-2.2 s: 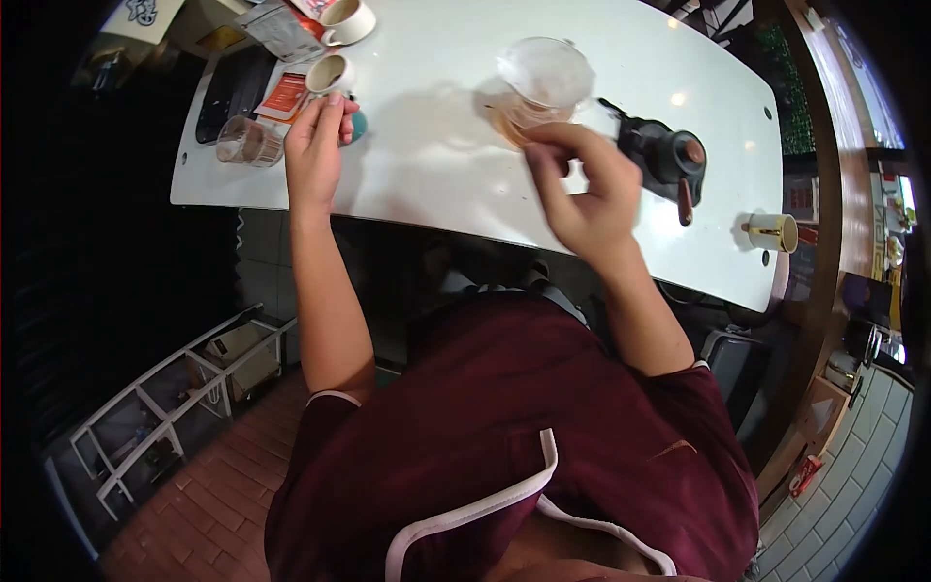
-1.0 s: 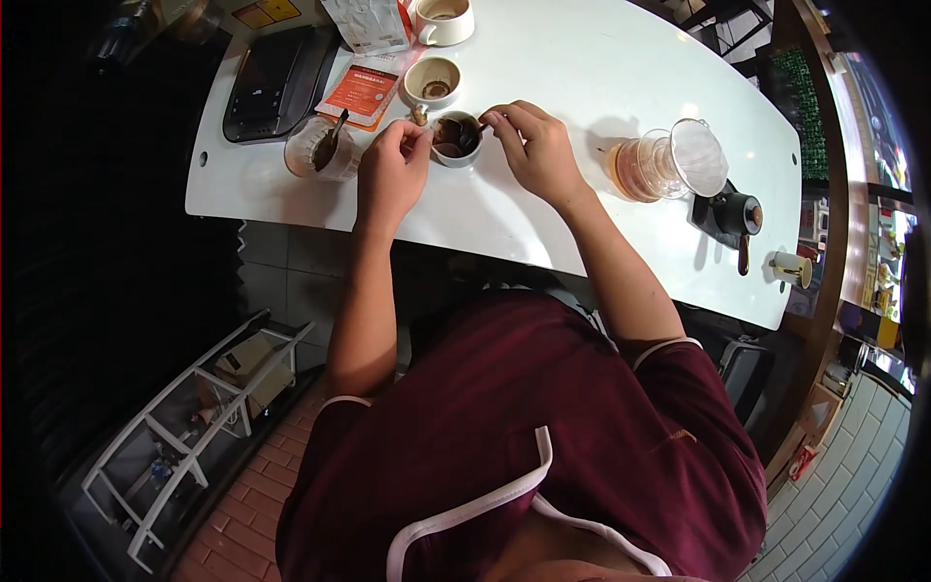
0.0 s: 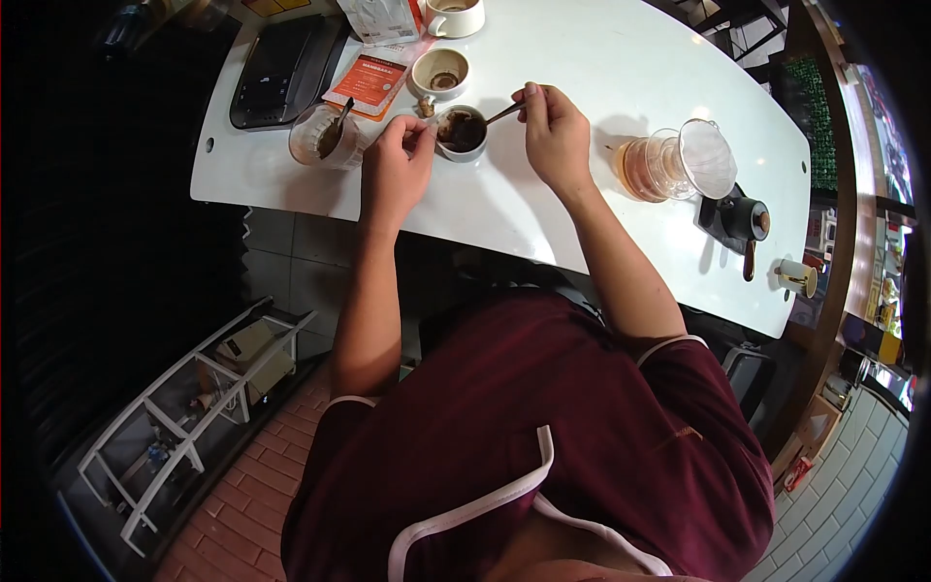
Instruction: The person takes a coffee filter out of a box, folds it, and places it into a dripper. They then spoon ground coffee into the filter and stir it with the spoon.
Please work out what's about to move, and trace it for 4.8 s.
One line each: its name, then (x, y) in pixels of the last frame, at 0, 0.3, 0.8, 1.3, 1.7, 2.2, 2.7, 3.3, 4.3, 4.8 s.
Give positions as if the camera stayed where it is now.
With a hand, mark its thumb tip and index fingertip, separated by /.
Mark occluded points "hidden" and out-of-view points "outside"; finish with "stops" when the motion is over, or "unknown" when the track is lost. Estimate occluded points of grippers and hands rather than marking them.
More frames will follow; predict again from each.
dark metal spoon: (498, 115) (511, 113) (658, 123) (733, 188) (725, 189) (724, 190) (738, 185) (560, 107) (476, 112) (484, 109)
left hand: (432, 128)/(423, 132) (434, 128)/(424, 130) (474, 91)/(465, 88) (584, 101)/(575, 94) (593, 105)/(584, 98) (592, 102)/(583, 96) (570, 94)/(561, 87) (440, 94)/(428, 89) (434, 126)/(424, 131) (436, 126)/(426, 127)
right hand: (526, 88)/(515, 100) (559, 88)/(541, 101) (740, 154)/(712, 142) (757, 222)/(754, 215) (728, 212)/(736, 207) (734, 209)/(737, 205) (762, 205)/(756, 198) (605, 107)/(598, 101) (494, 123)/(496, 113) (501, 116)/(502, 107)

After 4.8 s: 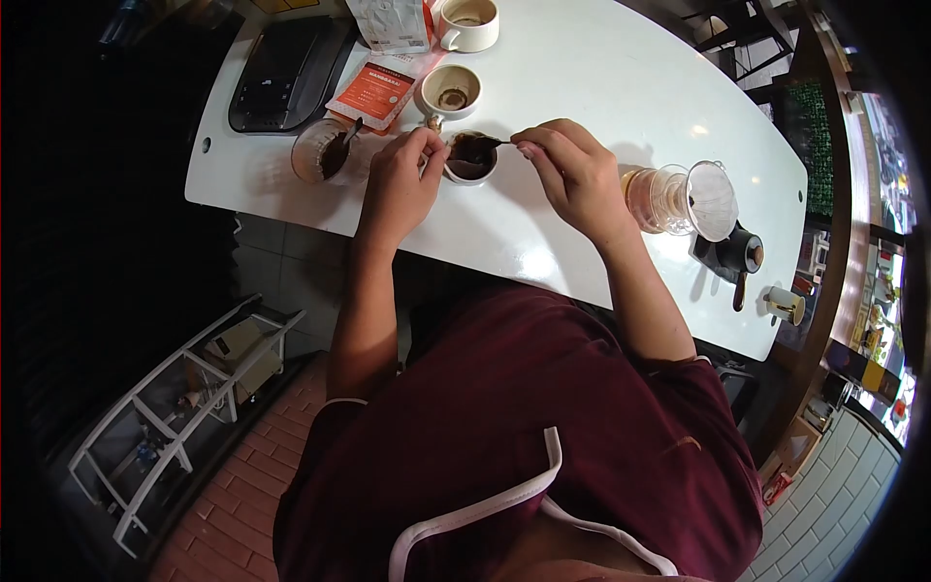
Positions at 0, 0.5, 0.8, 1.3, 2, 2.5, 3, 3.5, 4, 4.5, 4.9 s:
dark metal spoon: (499, 143) (488, 160) (481, 152) (485, 147) (491, 141) (501, 134) (520, 126) (617, 131) (726, 222) (711, 220) (725, 221)
right hand: (516, 152)/(518, 143) (510, 175)/(506, 162) (501, 167)/(497, 156) (486, 161)/(484, 151) (497, 130)/(498, 134) (518, 107)/(514, 120) (564, 99)/(548, 115) (708, 146)/(677, 144) (757, 261)/(754, 252) (735, 247)/(740, 242) (759, 233)/(788, 230)

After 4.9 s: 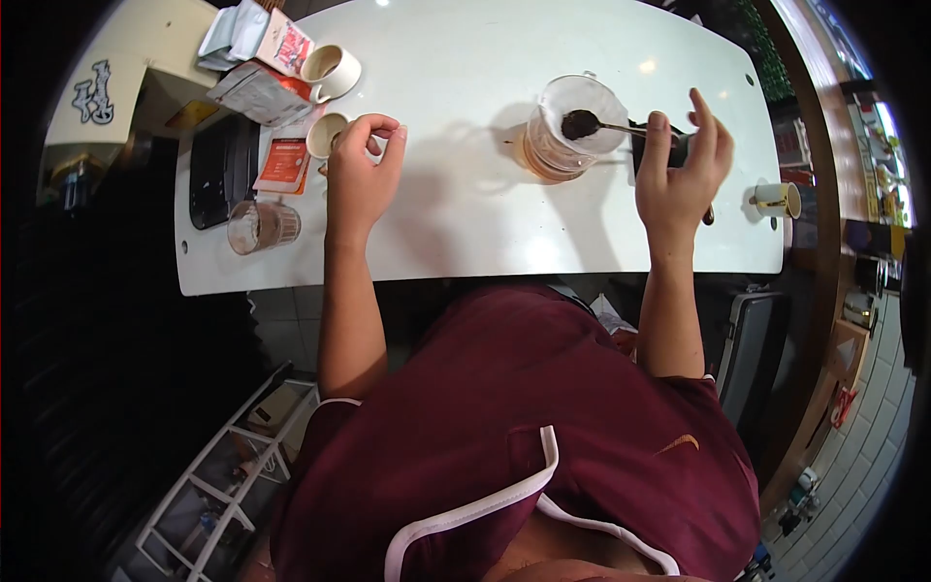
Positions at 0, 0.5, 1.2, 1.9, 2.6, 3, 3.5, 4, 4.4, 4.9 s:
wet coffee-stained filter bag: (346, 186) (346, 186) (348, 192) (349, 188) (350, 188) (351, 186) (353, 183) (334, 164) (337, 142) (599, 80)
left hand: (402, 133)/(394, 129) (334, 194)/(327, 182) (336, 197)/(327, 194) (332, 195)/(326, 194) (332, 193)/(331, 191) (336, 191)/(336, 186) (341, 185)/(340, 177) (322, 173)/(319, 163) (334, 144)/(325, 131) (592, 76)/(587, 50)
right hand: (649, 118)/(686, 96) (385, 174)/(380, 167) (362, 176)/(365, 172) (362, 178)/(365, 180) (358, 176)/(359, 176) (362, 165)/(361, 162) (359, 165)/(359, 157) (340, 148)/(343, 140) (350, 124)/(357, 114) (623, 71)/(624, 66)

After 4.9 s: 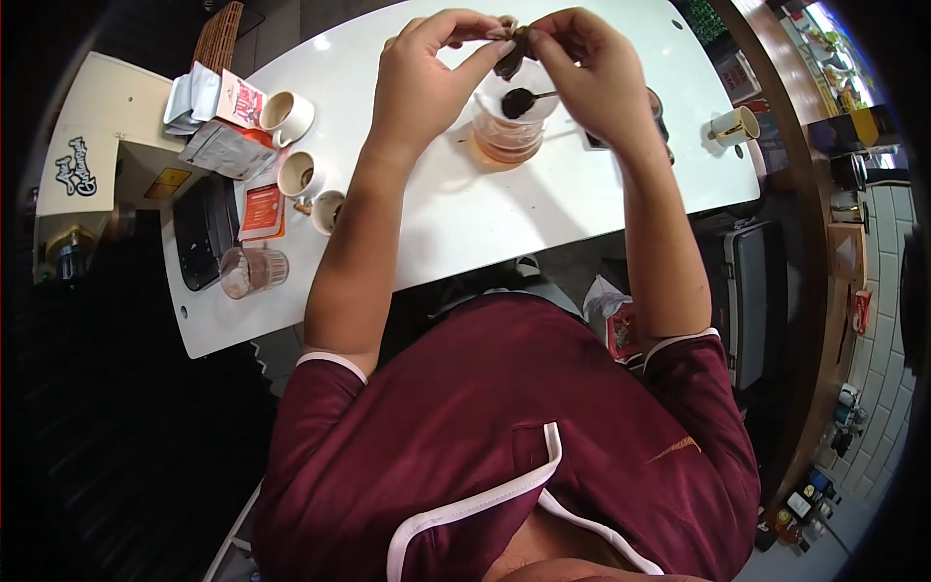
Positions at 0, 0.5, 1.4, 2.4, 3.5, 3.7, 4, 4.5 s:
wet coffee-stained filter bag: (512, 51) (528, 62) (674, 132) hidden hidden hidden hidden hidden
left hand: (503, 48)/(493, 29) (518, 59)/(504, 46) (664, 125)/(658, 109) (710, 355)/(712, 346) (506, 182)/(475, 185) (401, 194)/(391, 191) (293, 224)/(351, 196) (271, 317)/(284, 290)
right hand: (532, 38)/(533, 34) (548, 49)/(548, 44) (700, 144)/(694, 141) (716, 393)/(716, 391) (645, 179)/(657, 169) (517, 164)/(521, 147) (451, 175)/(438, 160) (388, 235)/(384, 216)

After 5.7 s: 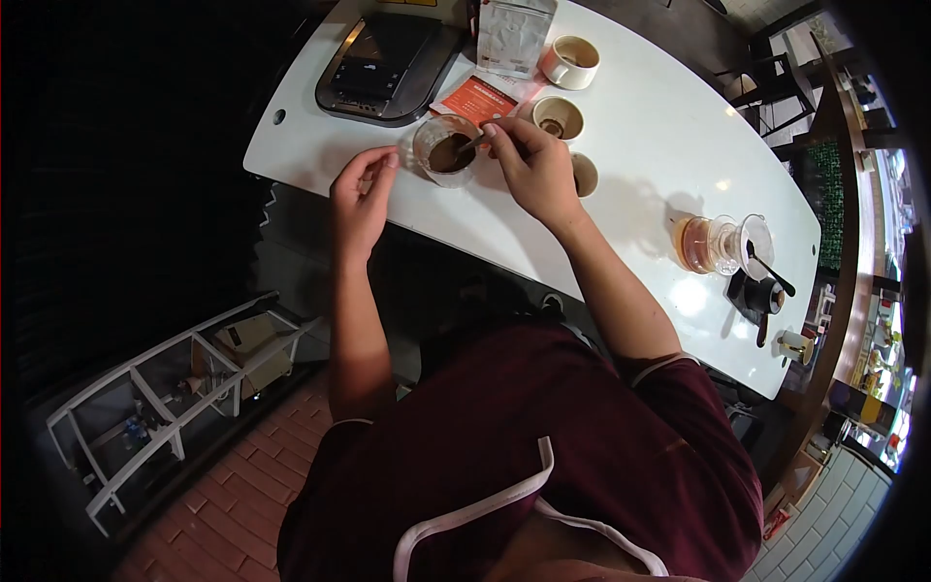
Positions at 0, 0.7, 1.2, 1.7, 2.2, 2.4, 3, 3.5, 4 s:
metal spoon with brown coffee dust: (473, 143) (429, 139) (454, 147) (476, 133) (490, 122) (538, 118) (787, 242) (809, 299) (805, 308)
left hand: (389, 155)/(392, 150) (422, 181)/(413, 147) (417, 182)/(414, 146) (411, 181)/(414, 145) (397, 165)/(401, 133) (411, 158)/(419, 125) (630, 195)/(643, 171) (706, 250)/(717, 233) (699, 242)/(706, 225)
right hand: (485, 136)/(487, 130) (468, 141)/(467, 133) (486, 132)/(491, 135) (516, 109)/(508, 122) (558, 96)/(534, 106) (608, 97)/(581, 102) (808, 245)/(791, 231) (810, 308)/(802, 292) (783, 299)/(786, 292)

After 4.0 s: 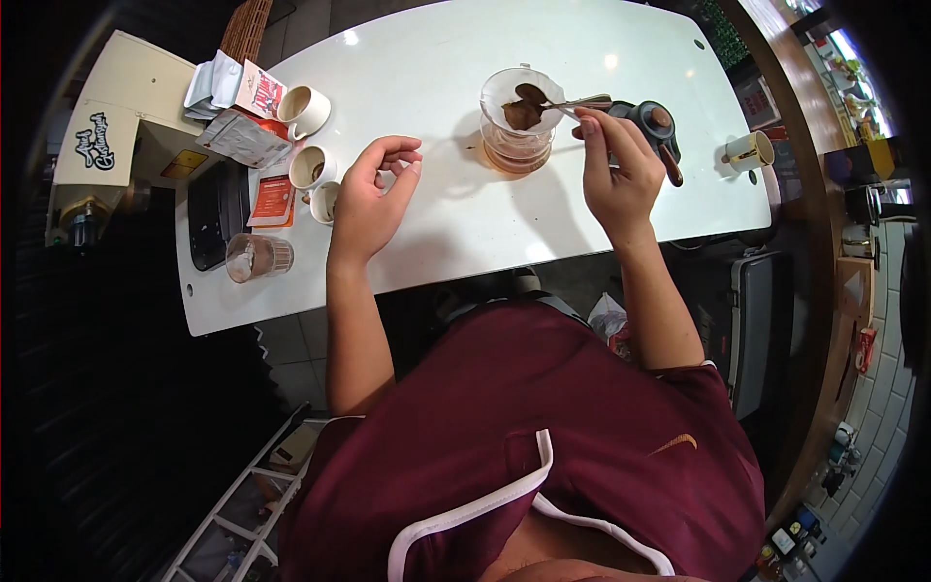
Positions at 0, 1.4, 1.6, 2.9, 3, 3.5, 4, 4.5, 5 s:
metal spoon with brown coffee dust: (557, 106) (230, 264) (239, 259) (253, 195) (279, 160) (561, 77) (566, 105) (561, 105) (548, 114)
left hand: (417, 168)/(417, 146) (215, 299)/(214, 293) unknown
right hand: (582, 119)/(579, 110) (230, 257)/(233, 252) (238, 251)/(243, 247) (271, 148)/(271, 160) (309, 112)/(306, 124) (639, 72)/(615, 70) (603, 108)/(597, 102) (587, 111)/(583, 104) (573, 120)/(571, 113)

